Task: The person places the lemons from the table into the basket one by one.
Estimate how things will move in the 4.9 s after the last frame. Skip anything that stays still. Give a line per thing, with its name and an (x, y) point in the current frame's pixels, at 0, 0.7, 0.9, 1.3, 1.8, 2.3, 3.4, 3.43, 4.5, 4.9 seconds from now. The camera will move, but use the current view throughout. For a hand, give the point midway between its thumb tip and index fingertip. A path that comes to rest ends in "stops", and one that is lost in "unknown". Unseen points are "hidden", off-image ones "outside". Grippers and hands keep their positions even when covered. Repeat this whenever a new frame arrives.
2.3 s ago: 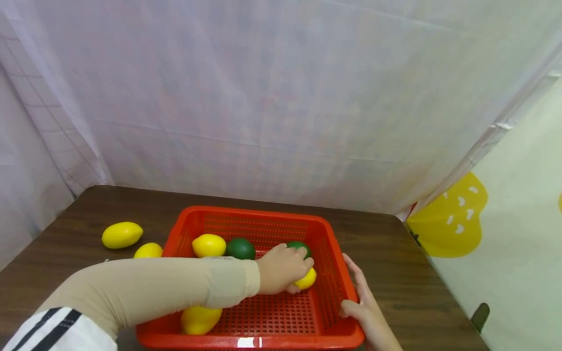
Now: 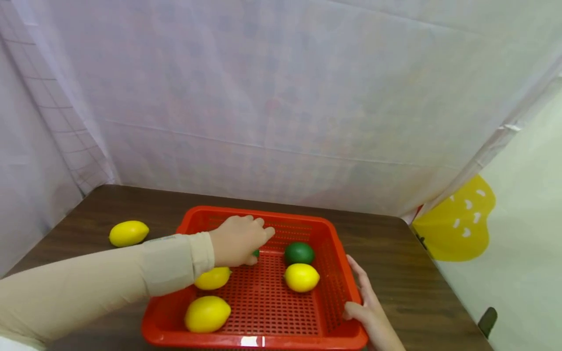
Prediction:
left hand: (275, 247) (255, 242) (250, 241) (237, 244) (222, 241) (208, 237) (188, 238) (188, 239) (174, 251) (174, 254)

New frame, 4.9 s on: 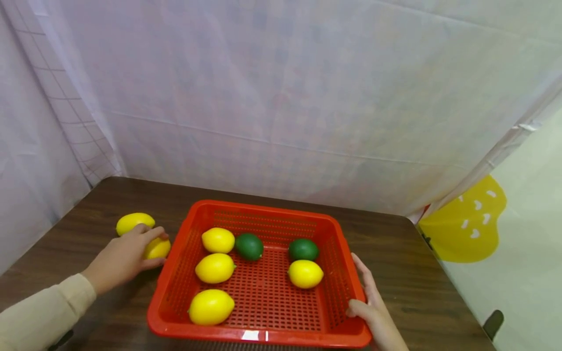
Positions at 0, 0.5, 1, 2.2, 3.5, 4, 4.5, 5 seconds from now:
yellow lemon: (155, 250) (150, 251) (150, 253) (147, 216) (179, 201) (195, 204) (214, 208) (232, 213)
left hand: (179, 247) (171, 247) (170, 252) (164, 217) (196, 202) (212, 205) (230, 210) (245, 213)

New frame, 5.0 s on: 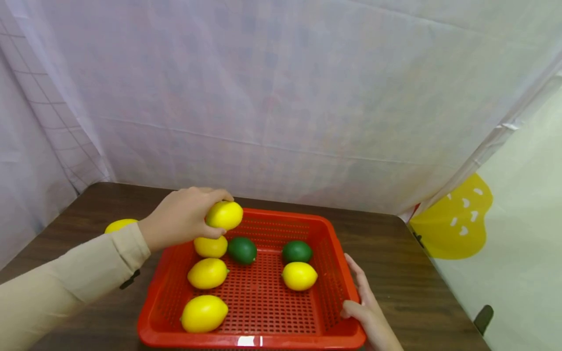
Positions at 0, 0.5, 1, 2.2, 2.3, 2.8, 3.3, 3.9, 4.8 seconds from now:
yellow lemon: (299, 276) (299, 276) (299, 276) (299, 276) (299, 276) (299, 276) (299, 276) (299, 284) (302, 299)
yellow lemon: (224, 216) (239, 222) (250, 222) (279, 232) (280, 233) (289, 245) (292, 250) (297, 258) (302, 269)
left hand: (238, 216) (253, 222) (263, 223) (292, 232) (294, 234) (302, 246) (304, 250) (308, 258) (312, 269)

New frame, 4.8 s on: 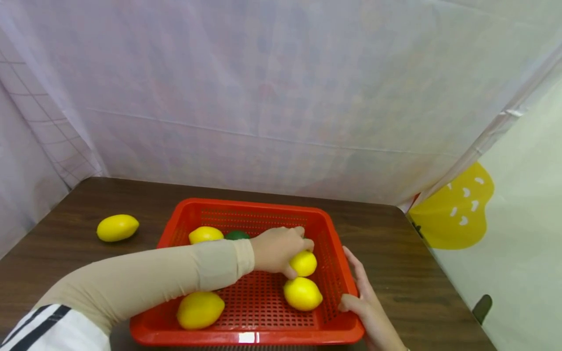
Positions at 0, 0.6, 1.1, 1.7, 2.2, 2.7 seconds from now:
left hand: (312, 263) (312, 268) (311, 269) (310, 268) (307, 270) (280, 258)

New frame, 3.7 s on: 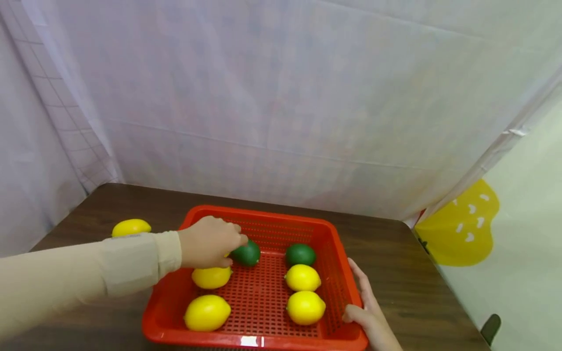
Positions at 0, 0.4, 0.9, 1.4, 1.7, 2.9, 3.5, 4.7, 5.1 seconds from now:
left hand: (247, 254) (231, 250) (218, 236) (211, 220) (198, 222) (152, 228) (146, 232) (144, 226) (139, 230)

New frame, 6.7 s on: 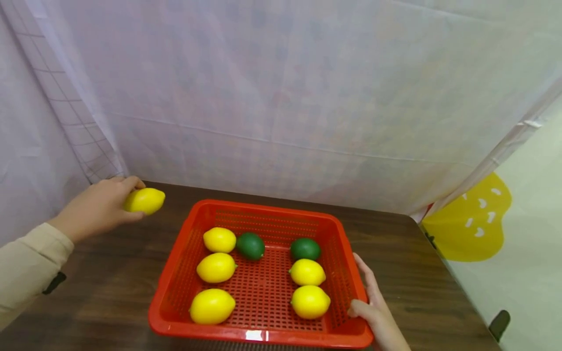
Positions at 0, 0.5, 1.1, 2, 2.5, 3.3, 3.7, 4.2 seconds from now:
yellow lemon: (145, 202) (159, 199) (179, 200) (198, 208) (214, 214) (240, 232) (258, 239) (276, 258)
left hand: (156, 202) (170, 200) (190, 202) (210, 209) (224, 215) (250, 231) (267, 239) (283, 259)

